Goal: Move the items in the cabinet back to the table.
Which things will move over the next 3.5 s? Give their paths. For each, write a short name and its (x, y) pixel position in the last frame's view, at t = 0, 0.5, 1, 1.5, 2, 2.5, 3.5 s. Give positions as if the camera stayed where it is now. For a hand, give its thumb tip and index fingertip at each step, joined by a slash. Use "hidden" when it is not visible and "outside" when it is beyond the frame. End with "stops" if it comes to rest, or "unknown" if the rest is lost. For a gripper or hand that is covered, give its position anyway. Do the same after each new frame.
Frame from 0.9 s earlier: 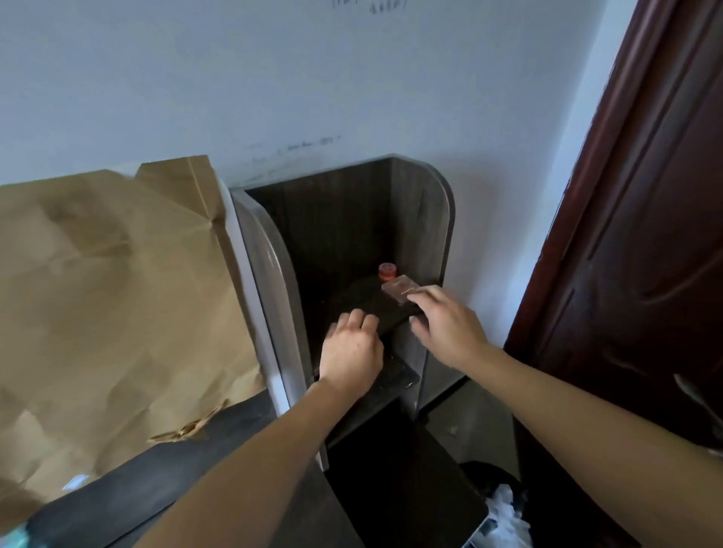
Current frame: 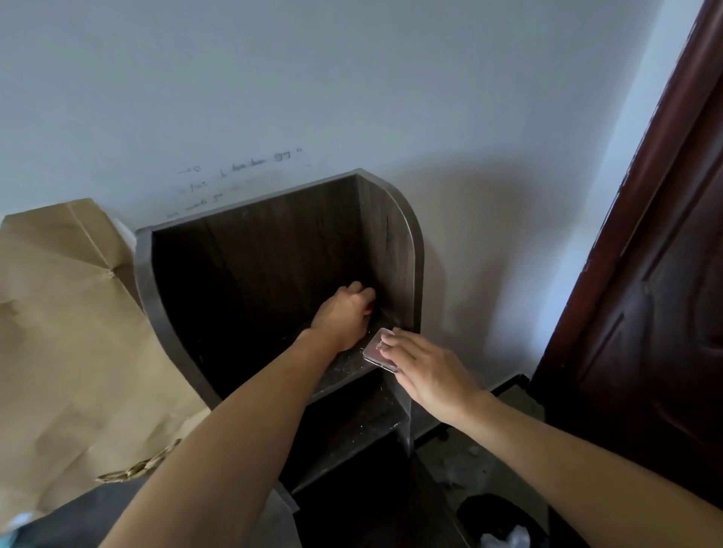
small square pink compact case: (381, 349) (385, 407) outside outside outside outside outside
left hand: (365, 312)/(372, 298) (331, 367)/(327, 343) outside outside outside outside outside
right hand: (398, 378)/(386, 352) (395, 411)/(389, 398) outside outside outside outside outside

